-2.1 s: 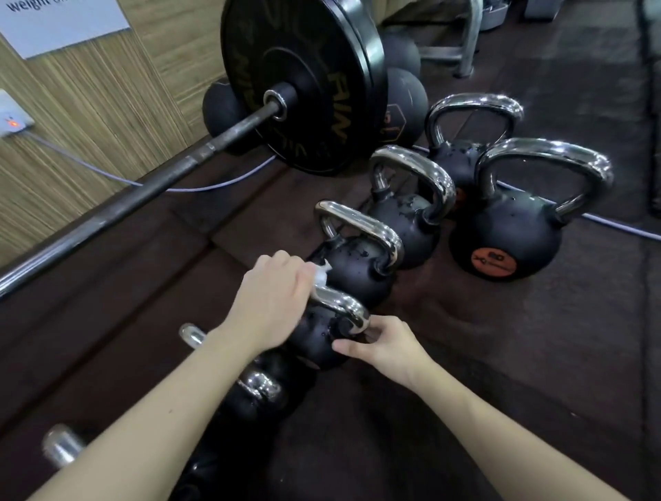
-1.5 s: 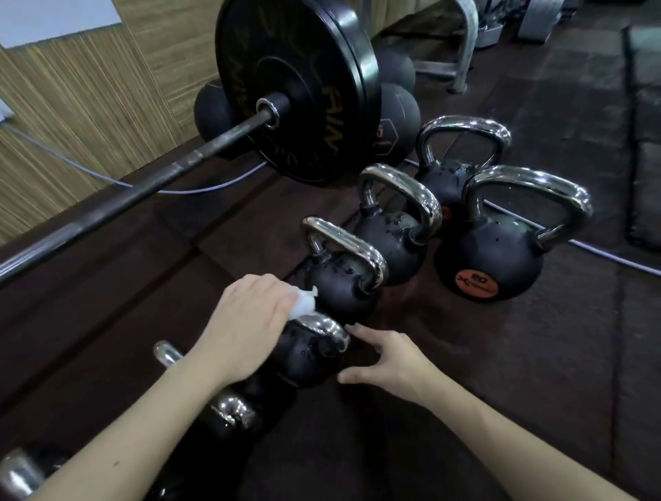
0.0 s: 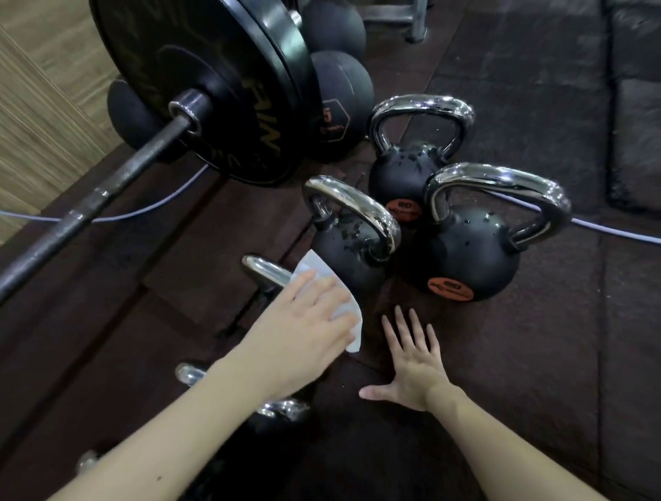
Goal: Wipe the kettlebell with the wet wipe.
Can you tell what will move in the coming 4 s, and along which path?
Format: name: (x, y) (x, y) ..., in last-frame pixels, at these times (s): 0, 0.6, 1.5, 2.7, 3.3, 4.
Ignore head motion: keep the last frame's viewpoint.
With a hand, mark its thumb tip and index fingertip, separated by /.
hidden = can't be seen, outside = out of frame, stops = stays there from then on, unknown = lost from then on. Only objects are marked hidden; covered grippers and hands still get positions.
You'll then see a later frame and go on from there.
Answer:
white wet wipe: (333, 284) (332, 283) (327, 290) (343, 177) (379, 201) (381, 203)
left hand: (345, 332)/(341, 327) (333, 325)/(339, 316) (307, 296)/(328, 288) (333, 174)/(349, 187) (389, 231)/(391, 225) (372, 236)/(382, 214)
right hand: (358, 390)/(389, 312) (358, 391)/(388, 313) (356, 396)/(385, 325) (357, 385)/(389, 338) stops

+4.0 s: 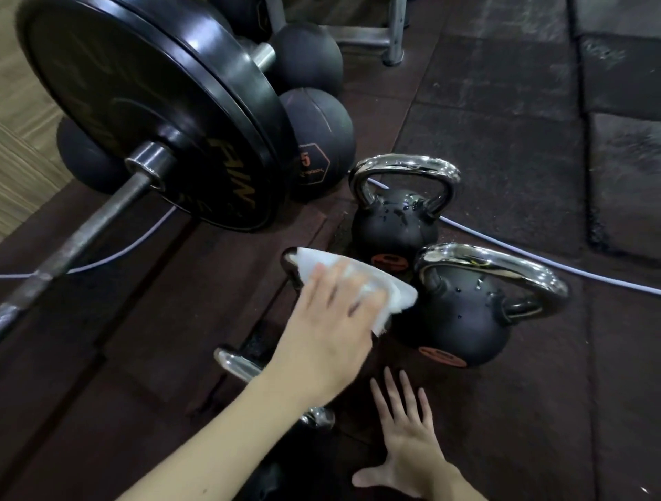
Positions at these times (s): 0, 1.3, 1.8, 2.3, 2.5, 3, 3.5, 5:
white wet wipe: (367, 281) (388, 321) (326, 266) (337, 240) (430, 231) (556, 293) (500, 247) (487, 258)
left hand: (359, 321)/(368, 292) (375, 314)/(369, 290) (297, 250)/(314, 246) (297, 212)/(313, 238) (392, 194)/(404, 200) (527, 287)/(509, 264) (479, 241)/(464, 233) (471, 239)/(464, 263)
right hand: (353, 490)/(378, 401) (383, 410)/(372, 388) (380, 420)/(373, 389) (475, 357)/(524, 328) (462, 346)/(508, 289) (463, 345)/(493, 292) (465, 345)/(498, 288) (467, 347)/(498, 288)

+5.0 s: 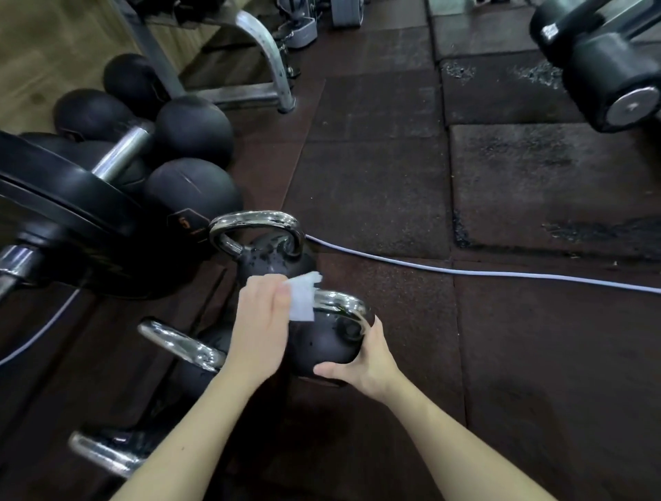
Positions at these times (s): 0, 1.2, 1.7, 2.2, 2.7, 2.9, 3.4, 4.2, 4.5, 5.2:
white wet wipe: (301, 294) (360, 310) (328, 299) (271, 276) (226, 214) (241, 220) (300, 226) (232, 220) (251, 221) (259, 220)
left hand: (279, 282)/(284, 303) (342, 298)/(333, 301) (313, 290)/(316, 298) (246, 271)/(267, 281) (207, 210)/(224, 202) (224, 214)/(238, 224) (290, 228)/(287, 221) (292, 224)/(283, 228) (236, 212)/(242, 226) (290, 230)/(284, 218)
right hand: (313, 373)/(353, 308) (314, 372)/(344, 308) (314, 368)/(351, 306) (333, 386)/(344, 301) (282, 275)/(287, 239) (283, 270)/(295, 256) (287, 267)/(297, 257) (289, 268)/(298, 258) (284, 268)/(297, 251) (284, 265)/(293, 255)

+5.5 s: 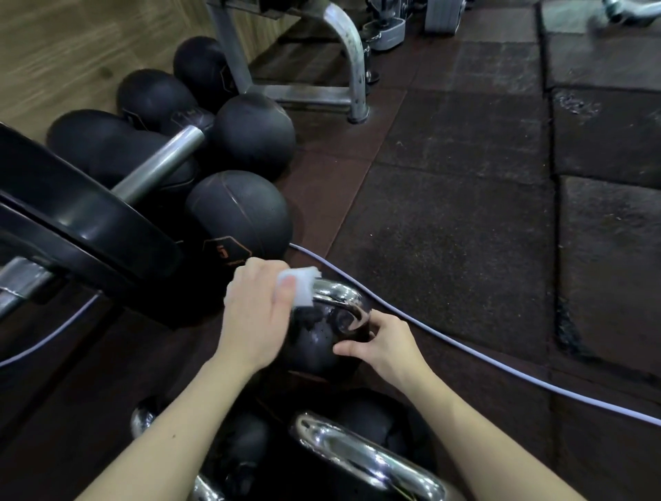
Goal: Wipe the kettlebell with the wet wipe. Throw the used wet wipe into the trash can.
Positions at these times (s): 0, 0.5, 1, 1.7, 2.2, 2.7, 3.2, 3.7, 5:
white wet wipe: (301, 285) (244, 287) (233, 287) (79, 227) hidden hidden hidden hidden hidden
left hand: (285, 275)/(288, 283) (325, 283)/(324, 293) (308, 282)/(305, 277) (29, 167)/(96, 203) unknown
right hand: (331, 351)/(341, 320) (336, 350)/(346, 333) (334, 352)/(343, 328) (373, 264)/(387, 222) unknown

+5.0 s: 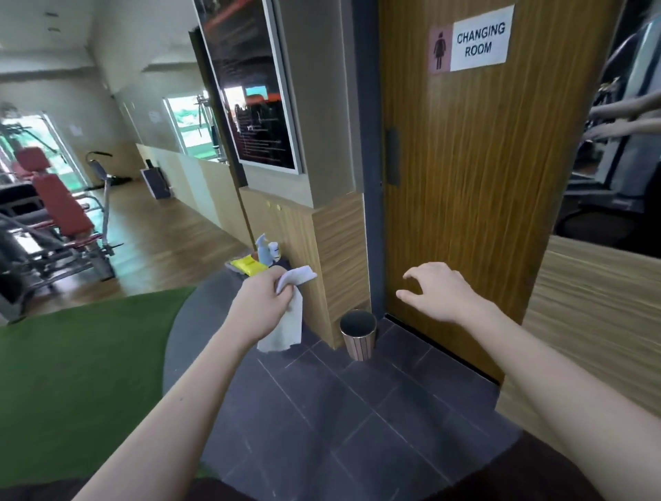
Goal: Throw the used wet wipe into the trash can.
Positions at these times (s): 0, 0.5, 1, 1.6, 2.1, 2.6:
white wet wipe: (288, 312) (307, 232) (329, 205) (349, 214) (342, 233) hidden
left hand: (284, 285)/(285, 297) (306, 216)/(308, 221) (331, 195)/(329, 199) (346, 216)/(344, 216) (347, 228)/(348, 229) (342, 225)/(346, 224)
right hand: (396, 290)/(403, 275) (358, 228)/(366, 223) (357, 214)/(367, 213) (362, 216)/(372, 218) stops

